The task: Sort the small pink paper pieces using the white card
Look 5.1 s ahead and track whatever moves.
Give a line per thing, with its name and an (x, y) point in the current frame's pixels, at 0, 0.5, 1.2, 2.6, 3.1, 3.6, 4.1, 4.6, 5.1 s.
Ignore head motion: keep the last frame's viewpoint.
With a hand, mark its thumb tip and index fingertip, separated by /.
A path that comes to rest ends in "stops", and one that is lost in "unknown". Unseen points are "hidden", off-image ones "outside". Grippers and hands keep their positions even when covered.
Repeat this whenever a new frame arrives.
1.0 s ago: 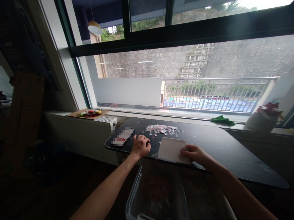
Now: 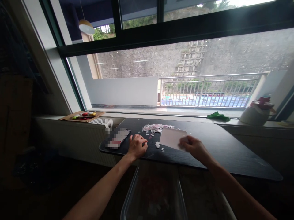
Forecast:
white card: (173, 139) (179, 138) (178, 141) (178, 141) (178, 141) (179, 141) (178, 145) (174, 144) (180, 143)
left hand: (146, 143)/(149, 143) (159, 144)/(158, 146) (151, 138)/(153, 138) (155, 139)/(156, 141) (156, 145)/(160, 145) (157, 152)/(161, 152) (145, 142)/(147, 142) stops
right hand: (180, 141)/(180, 142) (186, 143)/(185, 144) (185, 145)/(184, 145) (186, 145)/(184, 145) (186, 145)/(185, 146) (186, 145)/(185, 146) (186, 148)/(185, 149) (182, 146)/(180, 147) (186, 144)/(185, 145)

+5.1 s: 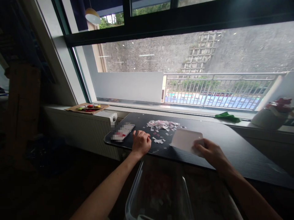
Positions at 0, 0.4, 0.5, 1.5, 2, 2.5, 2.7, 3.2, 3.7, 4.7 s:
white card: (187, 141) (177, 135) (183, 138) (195, 145) (195, 141) (203, 152) (206, 153) (187, 139) (174, 134) (191, 140)
right hand: (193, 142)/(191, 143) (185, 138)/(184, 138) (192, 141)/(190, 141) (204, 148)/(204, 147) (203, 147)/(205, 144) (214, 157)/(214, 155) (217, 158)/(216, 156) (195, 142)/(195, 142) (180, 139)/(182, 138) (200, 144)/(202, 145)

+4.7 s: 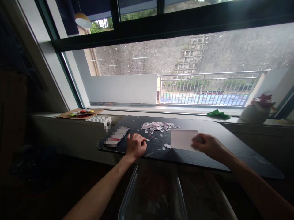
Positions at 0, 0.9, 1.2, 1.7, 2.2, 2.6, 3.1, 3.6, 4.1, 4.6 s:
white card: (184, 139) (196, 144) (199, 144) (200, 143) (181, 143) (194, 141) (202, 143) (202, 152) (198, 144) (196, 151)
left hand: (144, 142)/(146, 142) (172, 145)/(172, 145) (168, 141)/(171, 141) (162, 136)/(163, 137) (148, 141)/(150, 142) (148, 141)/(150, 143) (147, 140)/(149, 140) stops
right hand: (192, 143)/(194, 144) (207, 149)/(206, 149) (208, 150)/(208, 150) (208, 148)/(210, 149) (190, 147)/(191, 148) (201, 145)/(204, 144) (210, 148)/(211, 146) (213, 157)/(212, 155) (207, 148)/(208, 147) (207, 157)/(207, 155)

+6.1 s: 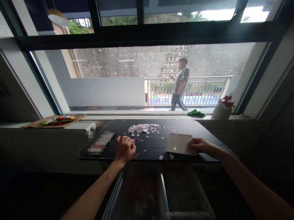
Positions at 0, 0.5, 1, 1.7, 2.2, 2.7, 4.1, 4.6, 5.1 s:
white card: (180, 144) (183, 147) (171, 139) (175, 146) (182, 143) (182, 148) (147, 131) (156, 138) (156, 145)
left hand: (133, 144)/(135, 143) (133, 144)/(135, 144) (133, 144)/(135, 144) (133, 144)/(135, 144) (134, 144)/(136, 142) (137, 146)/(138, 141) (126, 143)/(129, 142) stops
right hand: (187, 148)/(188, 145) (189, 149)/(190, 146) (177, 142)/(178, 140) (181, 149)/(181, 147) (189, 147)/(190, 144) (190, 152)/(191, 149) (150, 134)/(152, 133) (161, 141)/(162, 139) (163, 148)/(162, 146)

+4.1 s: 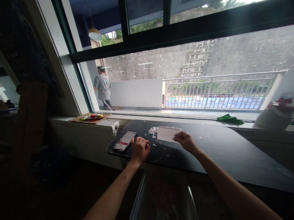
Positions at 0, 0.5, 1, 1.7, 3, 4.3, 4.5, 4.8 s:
white card: (169, 134) (179, 143) (179, 151) (184, 157) (191, 150) (183, 152) (187, 155) (187, 158)
left hand: (147, 144)/(150, 144) (147, 145)/(150, 145) (147, 145)/(150, 144) (157, 150)/(161, 150) (158, 147)/(162, 148) (152, 147)/(154, 148) stops
right hand: (172, 138)/(175, 138) (186, 148)/(187, 146) (188, 156)/(187, 154) (193, 160)/(192, 158) (198, 155)/(198, 153) (190, 156)/(191, 155) (195, 159)/(194, 158) (196, 162)/(194, 160)

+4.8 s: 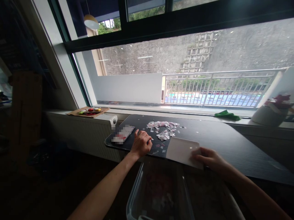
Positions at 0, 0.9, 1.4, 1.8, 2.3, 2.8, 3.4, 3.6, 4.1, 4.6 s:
white card: (183, 152) (177, 143) (174, 145) (177, 148) (176, 139) (180, 138) (178, 143) (175, 145) (179, 147) (175, 147)
right hand: (192, 155)/(190, 153) (184, 147)/(184, 144) (181, 149)/(181, 146) (185, 152)/(184, 149) (181, 143)/(184, 141) (185, 142)/(187, 141) (186, 147)/(186, 145) (184, 149)/(183, 147) (187, 151)/(185, 148) (183, 151)/(181, 148)

